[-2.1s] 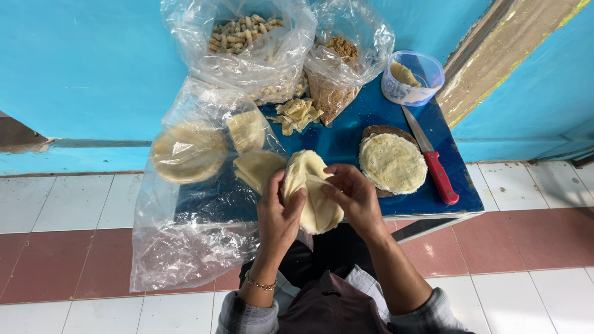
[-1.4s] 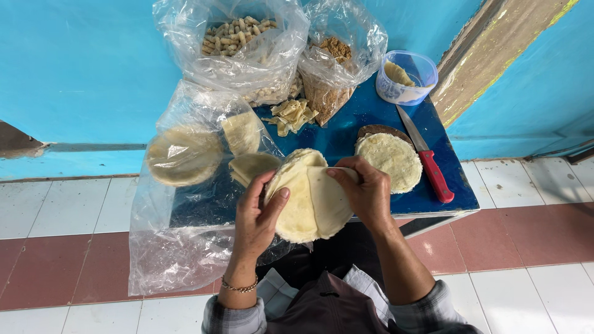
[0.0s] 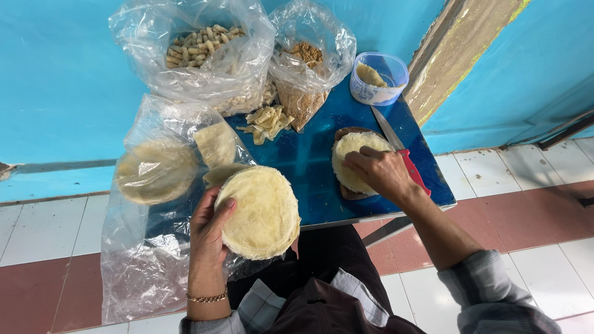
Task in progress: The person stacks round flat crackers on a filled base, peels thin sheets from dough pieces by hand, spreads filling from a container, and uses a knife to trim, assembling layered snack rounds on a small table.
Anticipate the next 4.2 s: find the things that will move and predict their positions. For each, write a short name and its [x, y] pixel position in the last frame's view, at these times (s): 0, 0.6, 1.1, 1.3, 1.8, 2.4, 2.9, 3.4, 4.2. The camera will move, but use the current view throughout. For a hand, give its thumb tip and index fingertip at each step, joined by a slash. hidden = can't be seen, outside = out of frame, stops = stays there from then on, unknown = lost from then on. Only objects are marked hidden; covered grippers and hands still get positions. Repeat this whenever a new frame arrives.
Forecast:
stack of round dough wrappers: [258, 212] [267, 212] [296, 204] [293, 196] [298, 199] [300, 202] [306, 203] [302, 215] [283, 186]
left hand: [230, 201]/[230, 186] [246, 201]/[244, 185] [278, 188]/[277, 175] [272, 188]/[275, 175] [281, 205]/[279, 182] [287, 220]/[278, 186] [298, 227]/[288, 191] [291, 208]/[284, 187] [278, 197]/[275, 189]
right hand: [349, 165]/[350, 159] [338, 182]/[346, 168] [339, 198]/[346, 180] [287, 235]/[295, 209] [290, 234]/[298, 212] [305, 222]/[306, 219] [304, 221]/[309, 219] [299, 206]/[306, 185] [293, 183]/[296, 181]

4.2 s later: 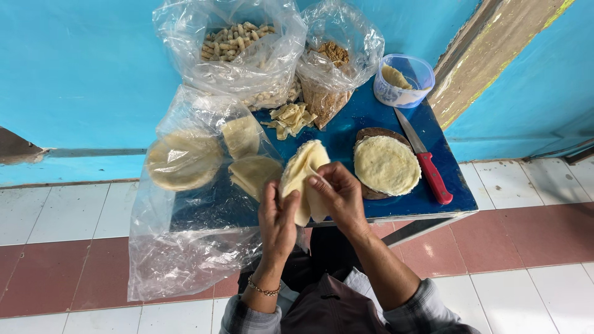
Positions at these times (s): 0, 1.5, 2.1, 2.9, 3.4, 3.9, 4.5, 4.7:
stack of round dough wrappers: [303, 181] [266, 204] [269, 202] [280, 203] [311, 202] [311, 209] [312, 189] [306, 178]
thin round dough sheet: [317, 190] [425, 124] [390, 157] [398, 160] stops
thin round dough sheet: hidden hidden hidden hidden [306, 187] [305, 193] [307, 182] [299, 170]
left hand: [297, 192]/[294, 184] [225, 203]/[224, 191] [228, 202]/[227, 189] [237, 202]/[239, 193] [291, 206]/[290, 196] [286, 202]/[290, 196] [296, 159]/[295, 164] [293, 142]/[287, 136]
right hand: [311, 179]/[315, 177] [431, 95]/[427, 94] [375, 166]/[378, 159] [353, 203]/[366, 173] [307, 217]/[312, 202] [311, 208]/[312, 199] [321, 200]/[314, 193] [318, 184]/[314, 178]

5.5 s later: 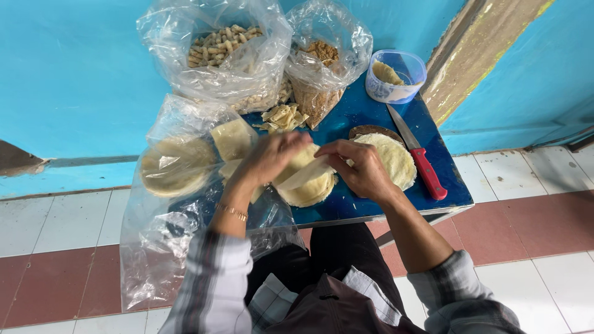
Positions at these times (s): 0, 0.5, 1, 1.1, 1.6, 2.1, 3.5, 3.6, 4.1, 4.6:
thin round dough sheet: [306, 172] [319, 172] [344, 187] [349, 196] [392, 173] [382, 162] stops
left hand: [307, 143]/[306, 140] [301, 181]/[305, 174] [327, 204]/[331, 195] [328, 209]/[333, 199] [375, 167]/[374, 161] [362, 141]/[360, 140] [352, 191]/[357, 184] [363, 189]/[370, 180] [271, 194]/[269, 183] [298, 190]/[281, 174]
right hand: [328, 158]/[320, 153] [339, 160]/[329, 152] [365, 175]/[356, 170] [368, 188]/[362, 183] [414, 152]/[407, 150] [393, 130]/[389, 129] [389, 190]/[391, 184] [390, 193]/[391, 185] [317, 211]/[318, 200] [303, 209]/[302, 185]

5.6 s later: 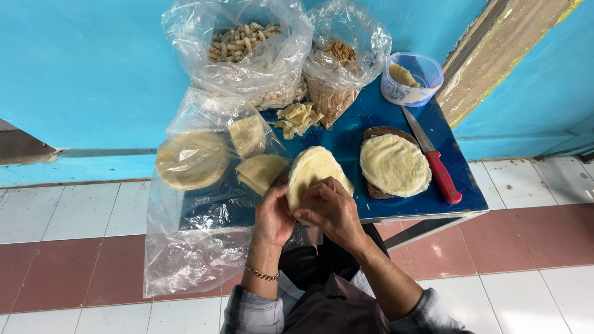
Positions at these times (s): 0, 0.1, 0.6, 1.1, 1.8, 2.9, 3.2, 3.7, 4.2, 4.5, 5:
stack of round dough wrappers: [316, 176] [318, 177] [316, 183] [320, 187] [308, 179] [308, 193] [303, 191] [299, 191] [298, 200] stops
thin round dough sheet: hidden hidden hidden hidden hidden [322, 198] [329, 191] [354, 169] [436, 138] [435, 121] [389, 161]
left hand: [283, 187]/[292, 172] [285, 181]/[291, 172] [288, 187]/[290, 188] [304, 199]/[307, 197] [298, 203]/[300, 198] [305, 197]/[298, 184] [289, 196]/[286, 183] [276, 195]/[272, 179] [266, 200]/[262, 182] stops
right hand: [298, 215]/[307, 199] [296, 218]/[309, 200] [301, 200]/[310, 194] [319, 200]/[321, 198] [303, 203]/[316, 192] [319, 181]/[326, 176] [335, 166]/[343, 160] [373, 139]/[384, 136] [430, 111]/[428, 114] [422, 104]/[423, 101] [373, 174]/[376, 165]

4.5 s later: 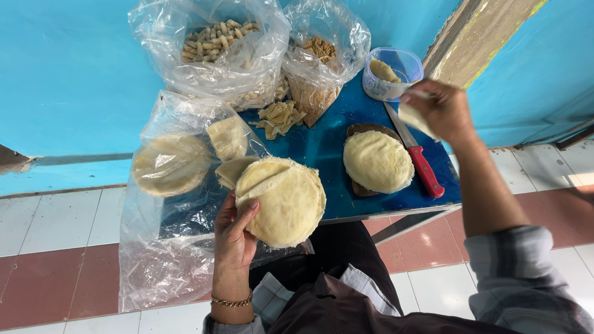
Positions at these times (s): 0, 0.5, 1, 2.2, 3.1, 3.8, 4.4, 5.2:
stack of round dough wrappers: [280, 202] [280, 201] [304, 203] [318, 199] stops
thin round dough sheet: [418, 116] [374, 157] [380, 158] stops
thin round dough sheet: hidden hidden [297, 178] [309, 179] [325, 188] [318, 195] [321, 198] [316, 186]
left hand: [253, 203]/[248, 185] [252, 204]/[247, 187] [282, 200]/[279, 183] [301, 188]/[299, 170] [326, 198]/[310, 180] [308, 204]/[299, 207] [308, 209]/[304, 203] [306, 189]/[304, 186]
right hand: [404, 99]/[405, 96] [359, 171]/[362, 162] [325, 196]/[324, 175] [308, 189]/[306, 179] [321, 206]/[312, 196] [320, 203]/[310, 186] [330, 201]/[322, 190] [316, 186]/[312, 181]

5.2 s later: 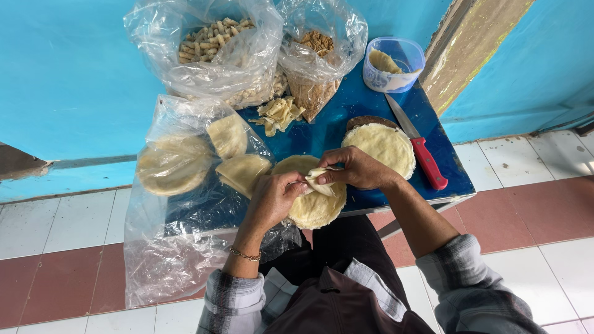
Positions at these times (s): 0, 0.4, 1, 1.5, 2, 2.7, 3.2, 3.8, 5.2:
thin round dough sheet: [318, 182] [320, 179] [316, 171] [333, 162] [339, 167] [305, 183] [307, 188] [320, 210] [328, 228]
left hand: [308, 184]/[306, 181] [311, 189]/[309, 185] [294, 164]/[295, 163] [323, 130]/[328, 133] [329, 147]/[331, 143] [289, 159]/[320, 170] [312, 197]/[315, 180] [316, 203]/[313, 196] [316, 211]/[307, 204]
right hand: [318, 182]/[314, 177] [320, 178]/[316, 175] [325, 157]/[323, 153] [336, 150]/[328, 137] [327, 160]/[328, 150] [317, 189]/[303, 174] [339, 196]/[337, 166] [339, 199]/[341, 192] [341, 212]/[335, 213]

